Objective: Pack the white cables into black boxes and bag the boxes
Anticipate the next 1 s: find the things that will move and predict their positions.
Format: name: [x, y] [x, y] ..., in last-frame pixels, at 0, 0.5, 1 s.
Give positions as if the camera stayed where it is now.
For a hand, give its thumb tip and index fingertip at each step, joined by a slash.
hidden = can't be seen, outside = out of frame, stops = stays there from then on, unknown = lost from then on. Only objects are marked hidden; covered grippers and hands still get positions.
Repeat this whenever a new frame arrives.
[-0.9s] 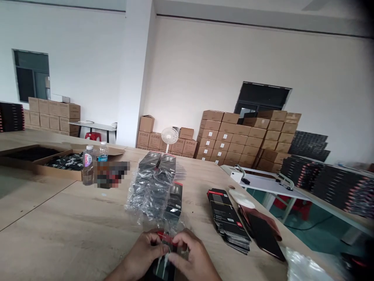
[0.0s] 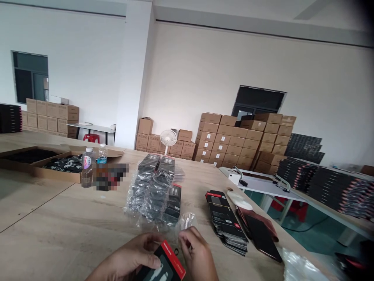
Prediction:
clear plastic bag: [180, 229] [171, 236] [167, 231]
left hand: [156, 266]/[164, 240] [158, 263]/[161, 231] [157, 263]/[160, 229]
right hand: [183, 237]/[179, 243] [178, 238]/[171, 244] [174, 238]/[169, 244]

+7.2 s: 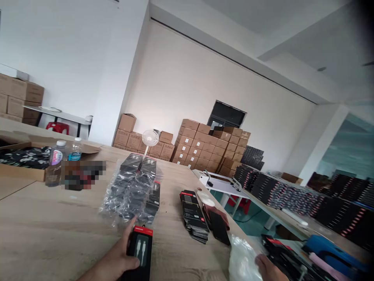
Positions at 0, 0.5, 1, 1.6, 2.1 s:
black and red cable box: [139, 253] [142, 247] [140, 247] [139, 243] [144, 255]
clear plastic bag: [244, 260] [158, 239] [149, 235] [152, 231] [152, 228]
left hand: [138, 261]/[143, 220] [148, 236]/[147, 251] [147, 238]/[139, 249] [145, 236]/[140, 246] [133, 265]/[142, 231]
right hand: [247, 249]/[247, 258] [159, 222]/[157, 231] [149, 244]/[151, 245] [160, 236]/[154, 234] [162, 227]/[161, 232]

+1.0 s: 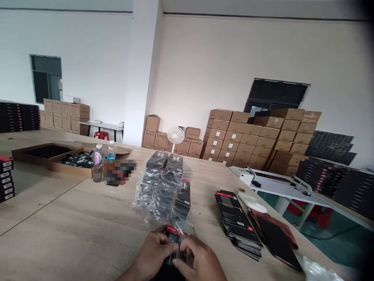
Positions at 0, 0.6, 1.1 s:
black and red cable box: [173, 252] [170, 248] [177, 263]
clear plastic bag: [182, 241] [184, 236] [184, 233]
left hand: [180, 244]/[172, 254] [177, 241]/[172, 251] [166, 272]/[174, 235]
right hand: [182, 251]/[184, 253] [194, 244]/[187, 241] [196, 234]/[195, 239]

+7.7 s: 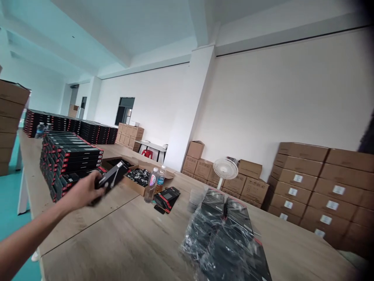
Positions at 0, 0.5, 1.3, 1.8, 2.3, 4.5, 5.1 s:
black and red cable box: [111, 178] [143, 229] outside outside outside outside outside

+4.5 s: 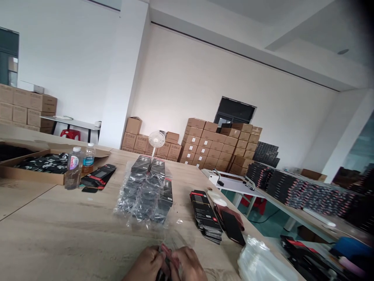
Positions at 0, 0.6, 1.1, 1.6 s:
black and red cable box: [163, 264] [166, 268] [170, 269] [166, 264]
clear plastic bag: [171, 250] [174, 243] [174, 245] [176, 241]
left hand: [169, 248]/[171, 275] [154, 280]/[165, 256] outside/[165, 254] [159, 275]/[169, 250]
right hand: [177, 257]/[173, 260] [173, 262]/[177, 265] [177, 250]/[176, 256] [177, 253]/[171, 256]

